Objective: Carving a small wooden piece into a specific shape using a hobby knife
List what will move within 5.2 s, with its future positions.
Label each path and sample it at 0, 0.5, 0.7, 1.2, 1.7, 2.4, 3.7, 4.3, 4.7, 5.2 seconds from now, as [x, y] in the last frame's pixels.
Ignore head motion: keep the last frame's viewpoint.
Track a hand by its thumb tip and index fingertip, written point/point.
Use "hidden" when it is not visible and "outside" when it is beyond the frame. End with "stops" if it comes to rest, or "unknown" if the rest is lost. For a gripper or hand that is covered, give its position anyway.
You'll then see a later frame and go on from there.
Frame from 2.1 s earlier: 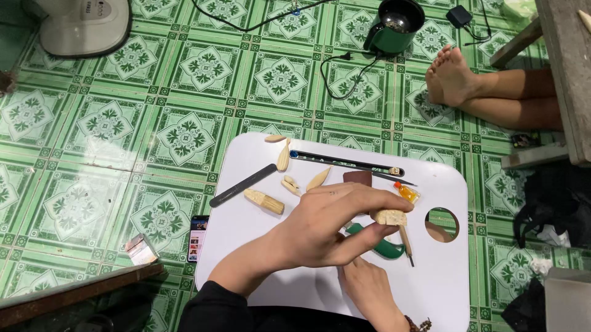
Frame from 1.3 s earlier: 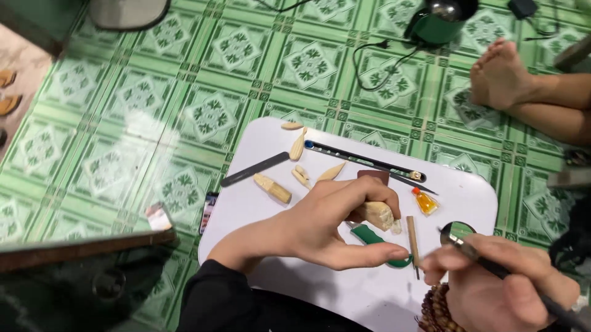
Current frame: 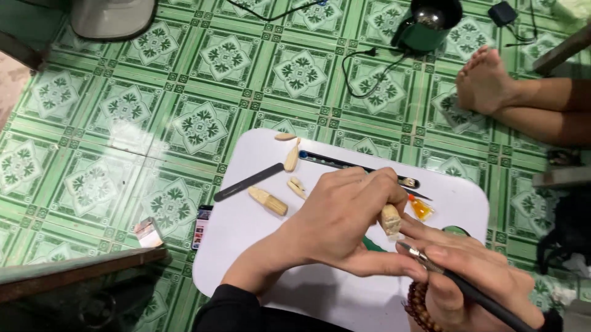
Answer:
small pale wooden carving piece: [390, 219] [392, 228] [393, 229] [395, 230] [396, 232] [396, 246] stops
black-handled hobby knife: [469, 290] [475, 286] [475, 284] [478, 287] [477, 285] [480, 304] stops
left hand: [422, 279]/[396, 206] [424, 274]/[393, 211] [421, 264]/[391, 211] [425, 265]/[385, 216] [429, 268]/[388, 213] [428, 282]/[391, 226] [424, 277]/[395, 218] [423, 280]/[393, 228] [428, 283]/[394, 220] [426, 283]/[394, 218]
right hand: [439, 269]/[430, 246] [441, 260]/[435, 242] [442, 254]/[439, 238] [437, 260]/[432, 238] [443, 261]/[437, 239] [445, 272]/[433, 254] stops

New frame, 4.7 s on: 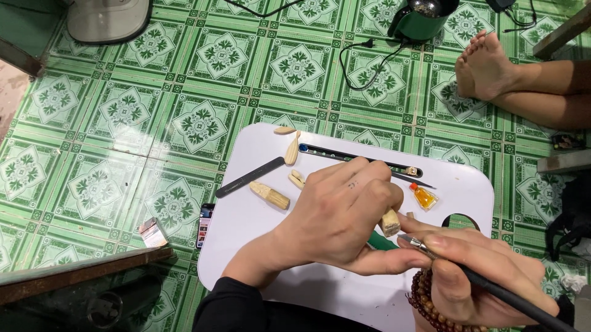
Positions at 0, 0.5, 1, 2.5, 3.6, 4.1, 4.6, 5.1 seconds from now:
small pale wooden carving piece: [390, 222] [392, 223] [393, 217] [387, 225] [399, 224] [408, 220] [413, 215] [415, 216]
black-handled hobby knife: [482, 283] [480, 281] [476, 274] [477, 284] [489, 284] [467, 282] [457, 284] [445, 278]
left hand: [426, 262]/[390, 202] [425, 262]/[390, 199] [422, 254]/[390, 191] [428, 265]/[388, 203] [402, 237]/[397, 203] [403, 224]/[406, 200] [404, 219]/[412, 199] [399, 218]/[411, 200]
right hand: [449, 250]/[438, 236] [446, 253]/[436, 236] [441, 244]/[432, 229] [455, 253]/[436, 240] [462, 268]/[452, 244] [465, 299]/[462, 240] [466, 295]/[457, 249] [450, 275]/[448, 248]

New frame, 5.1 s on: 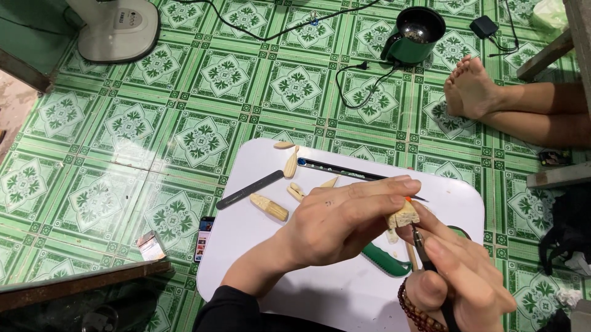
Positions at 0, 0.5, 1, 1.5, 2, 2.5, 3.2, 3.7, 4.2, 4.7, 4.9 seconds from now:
black-handled hobby knife: [432, 274] [426, 273] [424, 271] [423, 270] stops
left hand: [389, 218]/[399, 201] [389, 217]/[401, 203] [384, 208]/[396, 194] [379, 217]/[400, 201] [378, 213]/[399, 197] [378, 213]/[401, 197] [378, 217]/[404, 202] [387, 210]/[396, 191] [385, 211]/[401, 195] [376, 217]/[403, 200] [382, 209]/[400, 193]
right hand: [436, 270]/[434, 247] [431, 267]/[432, 251] [434, 261]/[428, 243] [428, 265]/[428, 244] [435, 260]/[430, 239] [427, 261]/[428, 242] [438, 258]/[432, 243] [426, 259]/[423, 242] [433, 257]/[431, 239] [436, 258]/[435, 243] [432, 255]/[430, 238]

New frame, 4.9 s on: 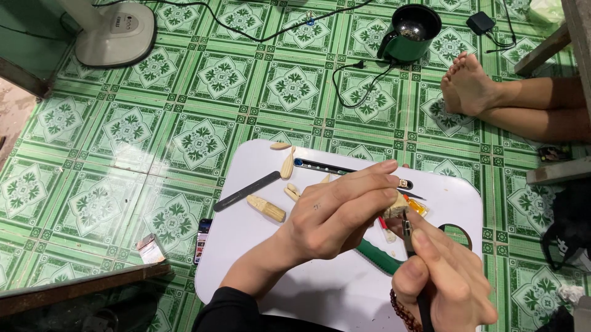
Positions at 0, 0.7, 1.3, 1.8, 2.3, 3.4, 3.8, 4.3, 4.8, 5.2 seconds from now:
small pale wooden carving piece: [396, 206] [397, 217] [387, 200] [343, 214] [334, 223] stops
black-handled hobby knife: [415, 265] [421, 275] [415, 268] [365, 266] [351, 268] [341, 253] stops
left hand: [372, 207]/[390, 191] [384, 217]/[393, 201] [373, 213]/[381, 186] [338, 216]/[340, 209] [331, 224]/[331, 221] [330, 231]/[330, 218] stops
right hand: [424, 253]/[422, 236] [432, 286]/[435, 259] [415, 245]/[417, 229] [353, 231]/[351, 230] [342, 244]/[343, 240] [341, 252]/[340, 237] [344, 255]/[342, 238] [339, 251]/[339, 234] stops

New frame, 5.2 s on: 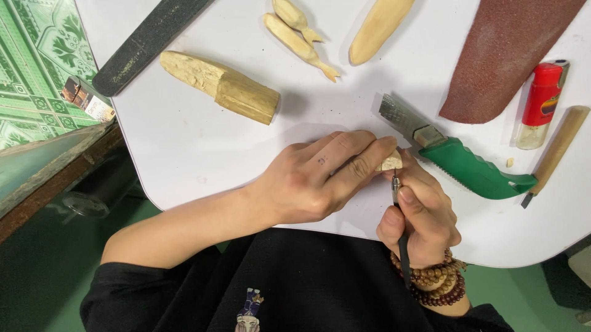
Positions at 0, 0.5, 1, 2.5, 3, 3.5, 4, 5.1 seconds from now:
small pale wooden carving piece: [391, 161] [391, 163] [393, 163] [396, 174] [393, 209] outside hidden hidden
black-handled hobby knife: [401, 231] [400, 232] [401, 233] [403, 245] [442, 270] outside hidden outside
left hand: [377, 167]/[389, 140] [378, 166]/[388, 143] [374, 168]/[389, 144] [380, 171]/[396, 153] [390, 208]/[410, 191] outside unknown
right hand: [398, 214]/[406, 190] [397, 211]/[409, 189] [399, 212]/[411, 190] [399, 215]/[409, 197] [441, 250]/[447, 208] outside unknown

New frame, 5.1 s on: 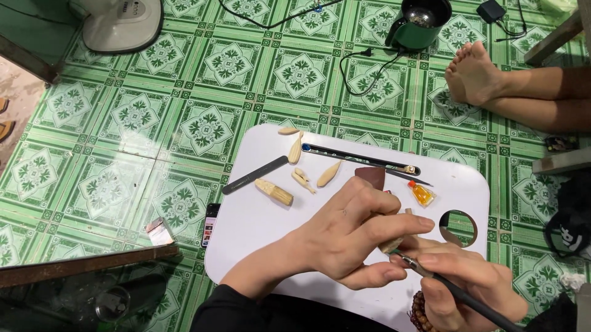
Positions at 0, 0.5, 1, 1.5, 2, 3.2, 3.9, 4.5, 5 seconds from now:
left hand: [400, 270]/[422, 219] [400, 270]/[421, 224] [399, 271]/[423, 223] [400, 269]/[421, 225] [407, 272]/[415, 221] [401, 270]/[407, 222] [402, 265]/[398, 230] [401, 271]/[403, 224] [401, 271]/[403, 223]
right hand: [436, 276]/[431, 255] [431, 276]/[431, 256] [432, 276]/[430, 256] [425, 276]/[428, 259] [424, 268]/[425, 249] [423, 269]/[422, 243] [420, 265]/[419, 245] [424, 271]/[421, 248] [422, 270]/[419, 248]

